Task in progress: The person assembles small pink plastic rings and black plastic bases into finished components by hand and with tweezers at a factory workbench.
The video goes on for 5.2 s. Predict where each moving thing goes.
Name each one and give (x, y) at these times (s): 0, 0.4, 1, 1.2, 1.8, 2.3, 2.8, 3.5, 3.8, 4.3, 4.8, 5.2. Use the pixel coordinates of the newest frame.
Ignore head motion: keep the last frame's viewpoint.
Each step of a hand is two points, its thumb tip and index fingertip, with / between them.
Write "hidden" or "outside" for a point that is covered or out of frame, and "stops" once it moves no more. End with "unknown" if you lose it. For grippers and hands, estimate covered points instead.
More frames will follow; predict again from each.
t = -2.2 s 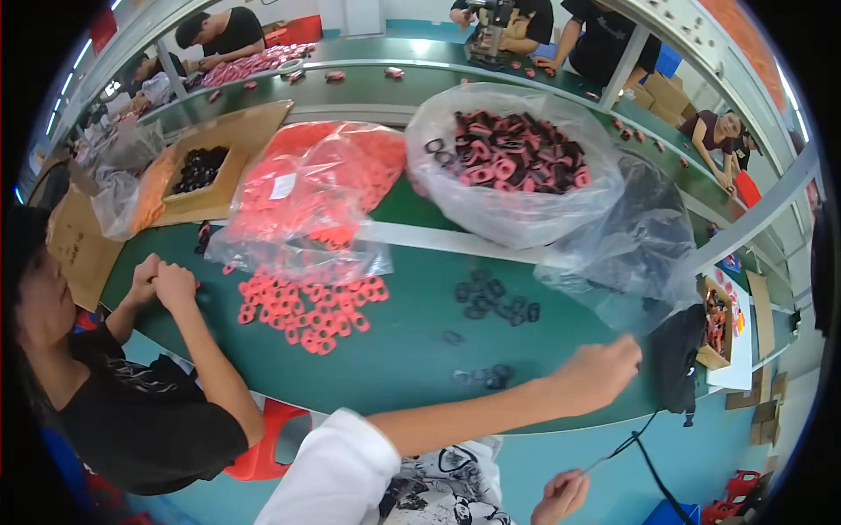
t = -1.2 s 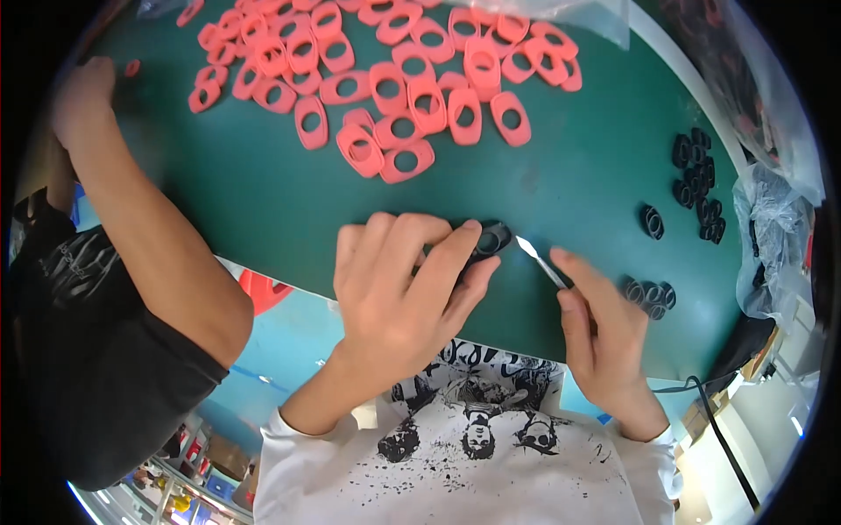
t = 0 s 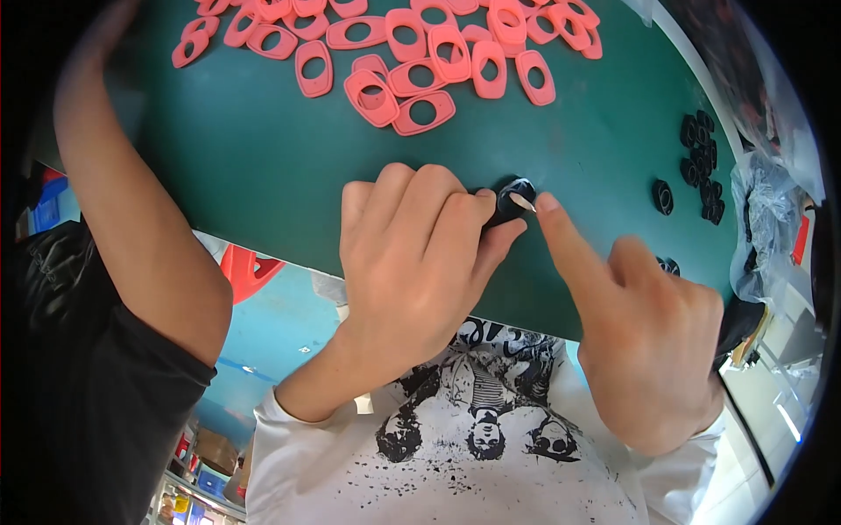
metal tweezers: (527, 205) (531, 222) (525, 205) (519, 203) (519, 206) (498, 204) (519, 200) (520, 199) (526, 200) (519, 202) (526, 204) (526, 199)
black plastic base: (513, 199) (512, 201) (504, 200) (502, 198) (507, 198) (494, 197) (505, 195) (505, 193) (505, 194) (506, 196) (512, 195) (513, 194)
right hand: (613, 292)/(548, 202) (613, 287)/(563, 222) (595, 271)/(553, 217) (592, 268)/(548, 212) (593, 282)/(539, 211) (586, 275)/(526, 199) (589, 283)/(543, 202) (583, 275)/(541, 202) (574, 267)/(537, 194) (581, 279)/(537, 205) (576, 271)/(539, 197) (600, 292)/(544, 197)

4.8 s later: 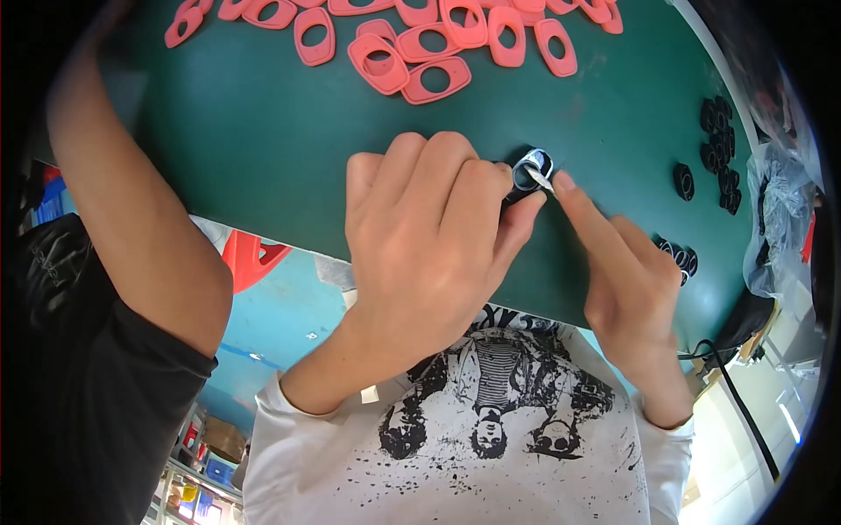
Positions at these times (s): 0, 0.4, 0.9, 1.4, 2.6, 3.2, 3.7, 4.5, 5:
metal tweezers: (544, 182) (544, 177) (533, 176) (528, 175) (528, 174) (516, 176) (519, 173) (516, 175) (581, 178)
black plastic base: (530, 172) (531, 170) (521, 169) (516, 166) (517, 165) (510, 163) stops
left hand: (512, 194)/(501, 187) (512, 191)/(504, 179) (500, 188)/(493, 176) (499, 186)/(490, 173) (499, 186)/(489, 175) (496, 184)/(491, 173) (492, 182)/(486, 171) unknown
right hand: (595, 256)/(559, 174) (620, 278)/(563, 175) (601, 253)/(558, 176) (609, 253)/(555, 178) (595, 241)/(550, 175) (587, 252)/(541, 177) (582, 248)/(547, 174) (588, 242)/(545, 183) (605, 207)/(582, 161)

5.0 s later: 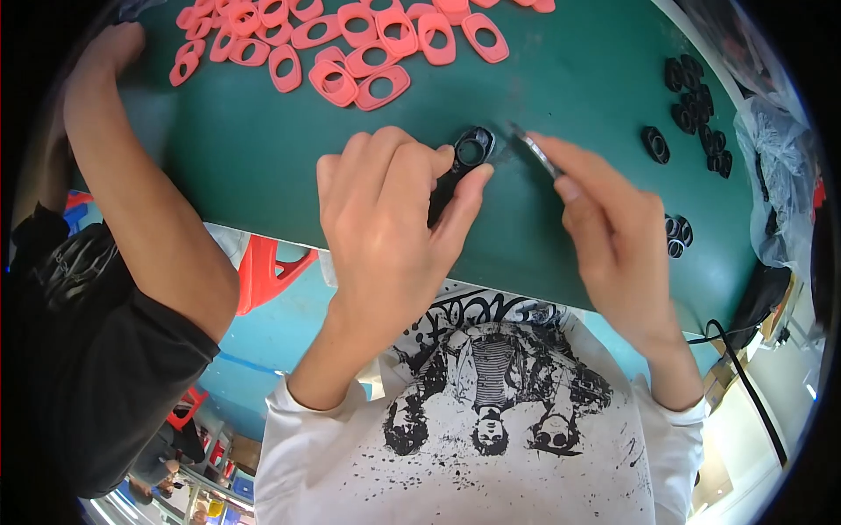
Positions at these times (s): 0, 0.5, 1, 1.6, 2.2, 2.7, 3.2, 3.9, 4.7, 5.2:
metal tweezers: (541, 157) (526, 186) (525, 179) (542, 170) (536, 172) (525, 170) (623, 236) (765, 355) (765, 364) hidden
black plastic base: (472, 148) (479, 159) (488, 155) (497, 148) (501, 145) (508, 150) (502, 144) (410, 145) (459, 143) (510, 150)
left hand: (464, 172)/(443, 165) (481, 188)/(456, 156) (467, 178)/(468, 154) (482, 176)/(477, 150) (484, 173)/(480, 150) (485, 168)/(482, 148) (490, 171)/(477, 138) (431, 133)/(412, 116) (457, 150)/(446, 135) (477, 165)/(478, 129)
right hand: (571, 182)/(539, 141) (566, 208)/(535, 189) (548, 193)/(528, 199) (569, 192)/(550, 193) (562, 196)/(550, 177) (576, 212)/(556, 192) (635, 268)/(621, 251) (763, 360)/(760, 357) (759, 366)/(761, 360) (622, 282)/(631, 282)

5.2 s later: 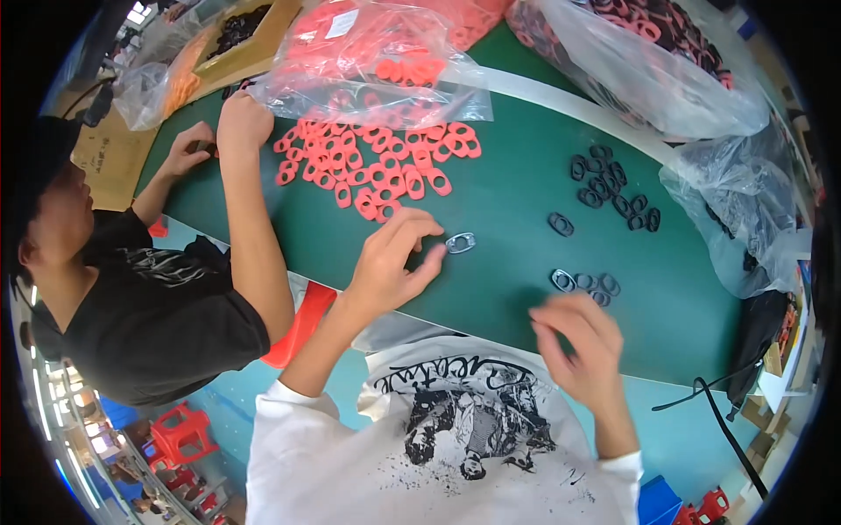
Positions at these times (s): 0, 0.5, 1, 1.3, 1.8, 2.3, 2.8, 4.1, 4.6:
black plastic base: (460, 243) (470, 261) (496, 255) (502, 254) (472, 253) (475, 251) (470, 252) (481, 251) (479, 249)
pink plastic ring: (439, 181) (438, 186) (460, 237) (463, 242) (459, 244) (463, 242) (468, 241) (472, 233) hidden
left hand: (443, 253)/(437, 231) (439, 210)/(435, 196) (451, 266)/(460, 243) (453, 267)/(456, 239) (457, 277)/(451, 243) (466, 270)/(463, 244) (472, 262)/(467, 228) (474, 242)/(478, 225) (471, 239)/(474, 227)
right hand: (541, 322)/(539, 316) (483, 278)/(478, 264) (512, 281)/(494, 229) (514, 278)/(502, 240) (489, 268)/(474, 240) (490, 258)/(480, 234) (483, 266)/(486, 247) (485, 271)/(487, 242) (484, 262)/(486, 240)

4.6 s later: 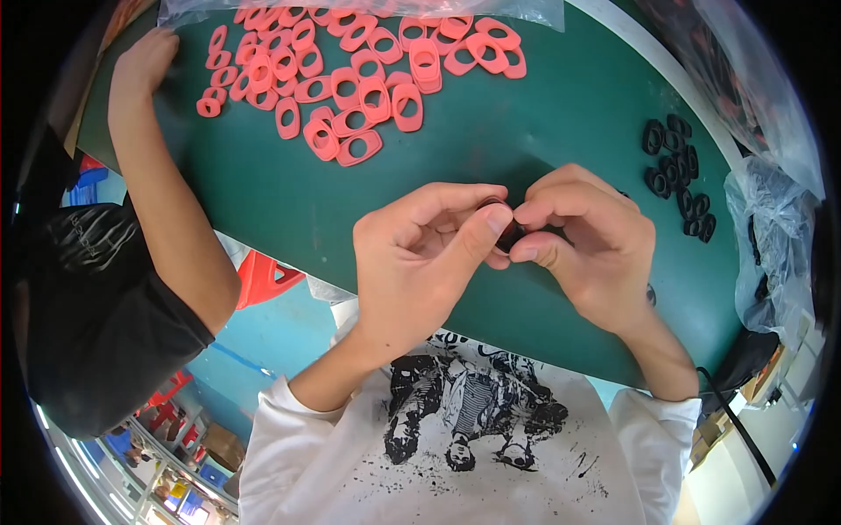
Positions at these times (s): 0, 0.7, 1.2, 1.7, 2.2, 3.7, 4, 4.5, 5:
black plastic base: (507, 228) (512, 228) (514, 220) (515, 220) (506, 214) (503, 206) (499, 208) (516, 200) (522, 213)
pink plastic ring: hidden hidden hidden hidden hidden (502, 194) (496, 197) (513, 188) (524, 191)
left hand: (499, 214)/(501, 188) (501, 204)/(504, 186) (499, 198)/(506, 183) (500, 193)/(507, 179) (489, 193)/(496, 175) (495, 213)/(493, 189) (495, 216)/(490, 190) (510, 219)/(499, 182) (514, 226)/(502, 200)
right hand: (512, 250)/(521, 219) (517, 237)/(524, 216) (512, 239)/(528, 207) (512, 230)/(527, 214) (510, 218)/(525, 210) (529, 204)/(528, 163) (527, 204)/(526, 171) (547, 203)/(551, 181) (553, 206)/(551, 192)

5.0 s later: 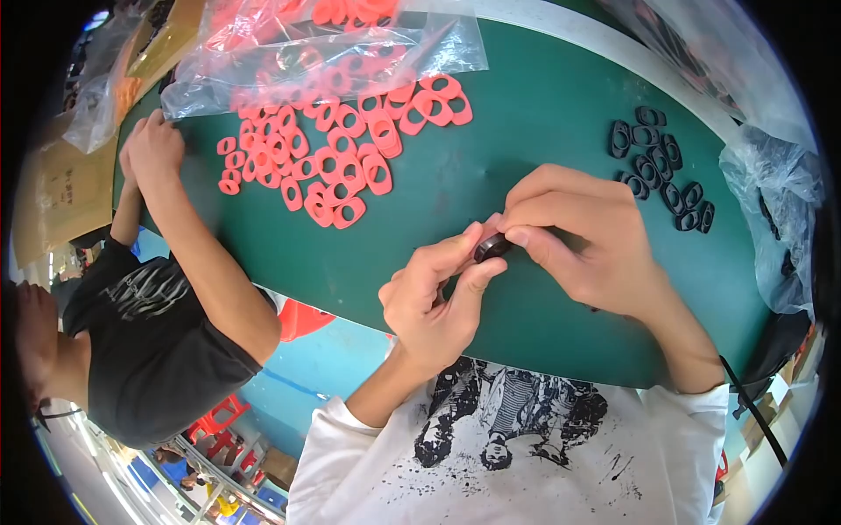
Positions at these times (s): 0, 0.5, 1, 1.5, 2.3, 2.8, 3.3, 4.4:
black plastic base: (493, 247) (507, 264) (512, 270) (505, 256) (507, 259) (499, 251) (513, 262) (496, 272)
pink plastic ring: (491, 227) (511, 248) (514, 255) (503, 242) (506, 247) (502, 236) (513, 256) (498, 269)
left hand: (493, 257)/(474, 237) (523, 279)/(502, 246) (520, 290)/(501, 253) (505, 276)/(495, 240) (507, 277)/(498, 243) (481, 252)/(481, 225) (507, 272)/(497, 247) (476, 276)/(483, 245)
right hand: (518, 237)/(509, 226) (533, 248)/(536, 244) (535, 263)/(537, 253) (529, 244)/(535, 233) (533, 254)/(536, 244) (522, 253)/(532, 245) (539, 256)/(538, 246) (510, 302)/(502, 254)

